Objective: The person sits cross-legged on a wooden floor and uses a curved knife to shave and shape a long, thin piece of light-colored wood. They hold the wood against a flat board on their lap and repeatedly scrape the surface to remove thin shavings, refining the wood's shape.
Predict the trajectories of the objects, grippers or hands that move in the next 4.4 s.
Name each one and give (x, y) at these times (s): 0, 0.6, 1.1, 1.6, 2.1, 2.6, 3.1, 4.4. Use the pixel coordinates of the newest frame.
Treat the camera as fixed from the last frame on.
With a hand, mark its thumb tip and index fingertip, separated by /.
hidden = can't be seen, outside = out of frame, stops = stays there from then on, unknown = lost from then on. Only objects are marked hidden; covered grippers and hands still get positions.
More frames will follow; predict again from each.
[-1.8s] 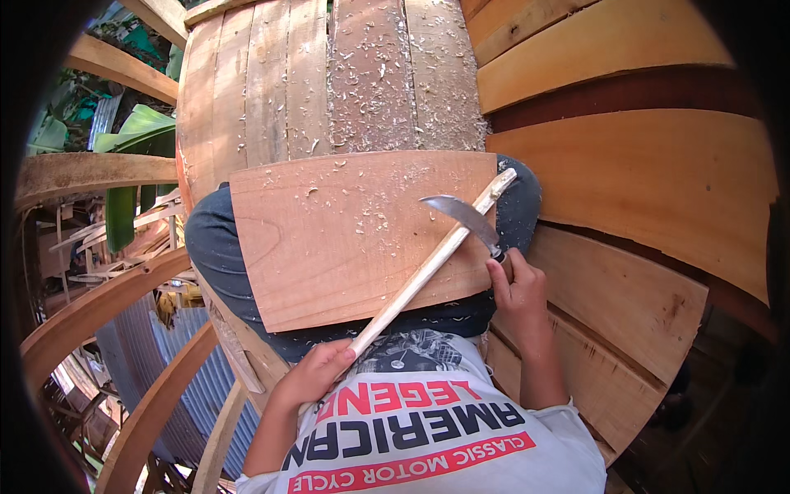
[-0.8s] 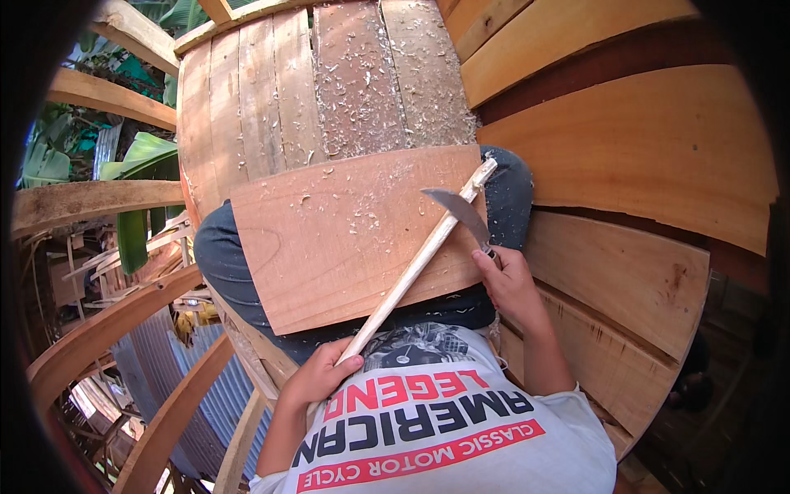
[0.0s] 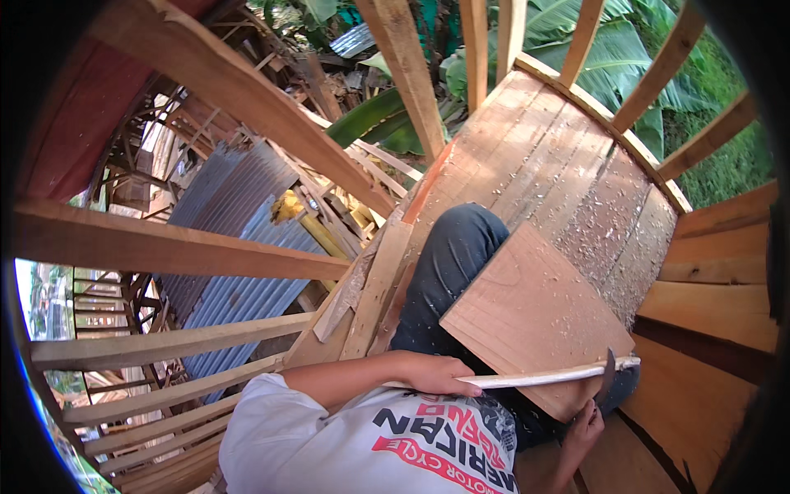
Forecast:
curved knife: (609, 374) (598, 381) (603, 377) (665, 440) (666, 407) (655, 400) (659, 403) (702, 403)
long thin piece of light wood: (543, 378) (531, 374) (534, 370) (602, 390) (602, 368) (609, 373) (615, 377) (622, 366)
left hand: (476, 392)/(458, 391) (455, 390)/(450, 389) (456, 387)/(452, 387) (464, 396)/(474, 366) (470, 388)/(480, 361) (481, 381)/(492, 364) (488, 384)/(496, 369) (491, 366)/(508, 356)
right hand: (587, 399)/(575, 414) (584, 398)/(575, 414) (592, 397)/(584, 415) (647, 451)/(632, 459) (647, 430)/(635, 443) (641, 422)/(632, 439) (648, 415)/(638, 433) (670, 413)/(660, 431)

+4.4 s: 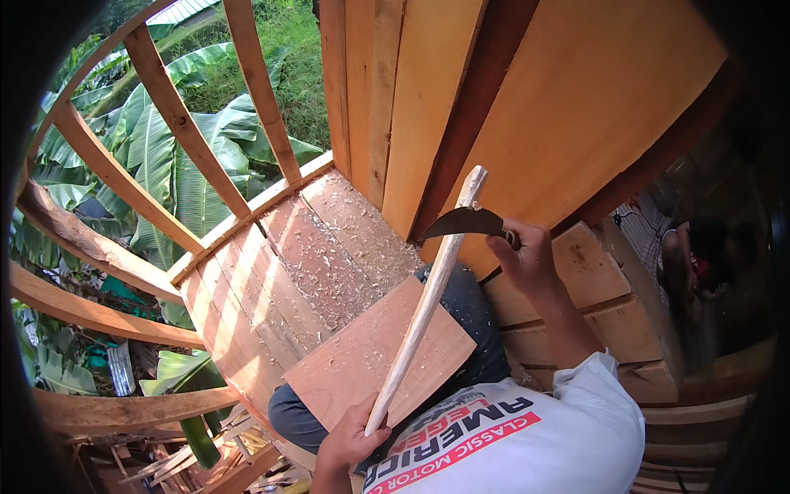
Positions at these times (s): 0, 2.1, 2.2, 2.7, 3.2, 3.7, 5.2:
curved knife: (476, 222) (402, 244) (391, 289) (404, 257) (405, 265) (388, 325) (359, 259)
long thin piece of light wood: (427, 303) (369, 304) (369, 307) (366, 331) (375, 338) (364, 324) (348, 341)
left hand: (391, 434)/(388, 416) (361, 423)/(341, 416) (360, 424)/(340, 416) (365, 432)/(345, 424) (374, 440)/(354, 434) (377, 434)/(356, 429) (389, 443)/(371, 442)
right hand: (468, 278)/(494, 273) (413, 277)/(445, 270) (409, 285)/(440, 278) (415, 273)/(439, 277) (417, 279)/(444, 278) (406, 310)/(438, 304) (385, 295)/(397, 293)

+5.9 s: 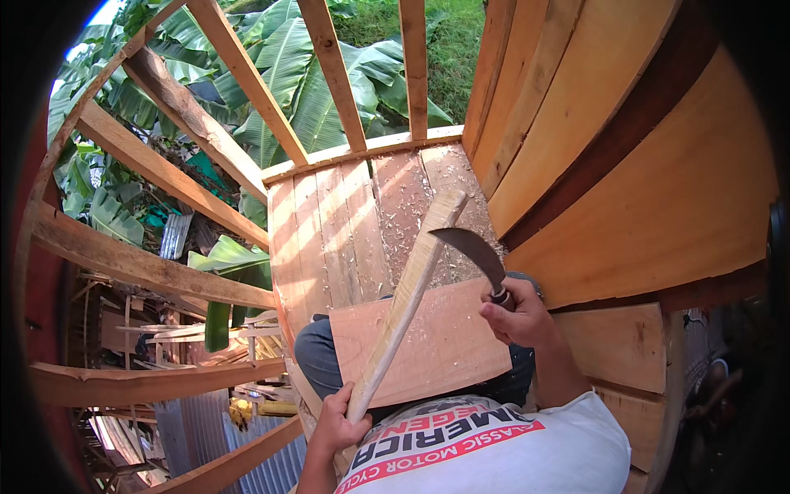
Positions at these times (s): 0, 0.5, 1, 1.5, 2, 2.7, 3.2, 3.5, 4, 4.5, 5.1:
curved knife: (483, 254) (569, 217) (499, 257) (552, 241) (547, 273) (537, 267) (534, 266) (516, 280) (499, 291) (528, 264) (509, 259)
long thin piece of light wood: (402, 304) (429, 315) (430, 307) (448, 298) (457, 302) (449, 307) (455, 301) (451, 306) (452, 309) (454, 304) (424, 337)
left hand: (369, 416)/(361, 400) (377, 418)/(369, 403) (378, 409)/(366, 397) (386, 412)/(380, 397) (373, 403)/(371, 389) (383, 414)/(380, 400) (387, 407)/(382, 393) (381, 404)/(376, 388) (384, 403)/(379, 389) (386, 400)/(381, 385) (381, 439)/(385, 426)
right hand: (482, 307)/(491, 308) (527, 257)/(532, 272) (498, 303)/(506, 305) (520, 272)/(527, 283) (536, 306)/(542, 319) (517, 324)/(523, 319) (511, 320)/(519, 316) (505, 318)/(515, 313) (501, 310)/(510, 308) (505, 305)/(511, 310) (503, 287)/(517, 293)

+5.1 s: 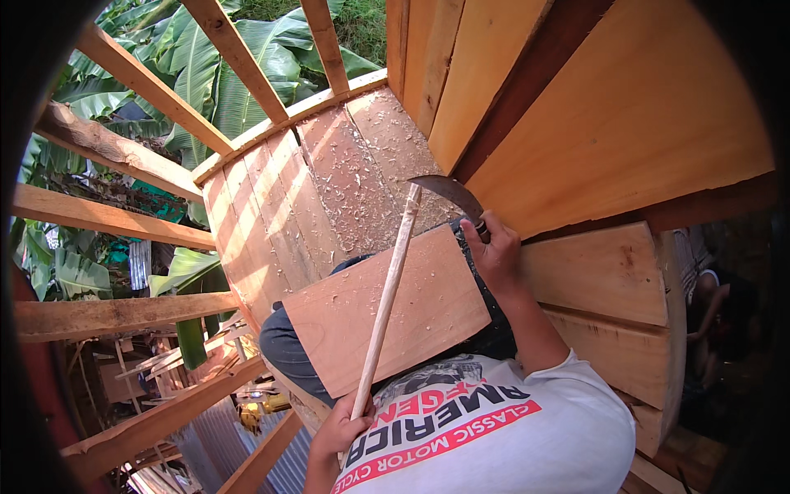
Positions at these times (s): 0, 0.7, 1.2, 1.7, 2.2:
curved knife: (459, 196) (437, 271) (429, 275) (436, 264) (437, 267)
long thin piece of light wood: (386, 300) (402, 333) (406, 329) (406, 327) (400, 317)
left hand: (369, 420)/(371, 405) (383, 419)/(383, 411) (385, 415)/(385, 410) (385, 411)/(384, 410) (380, 404)/(381, 399)
right hand: (459, 229)/(477, 233) (454, 290)/(469, 290) (452, 282)/(470, 287) (453, 282)/(471, 287) (458, 312)/(457, 299)

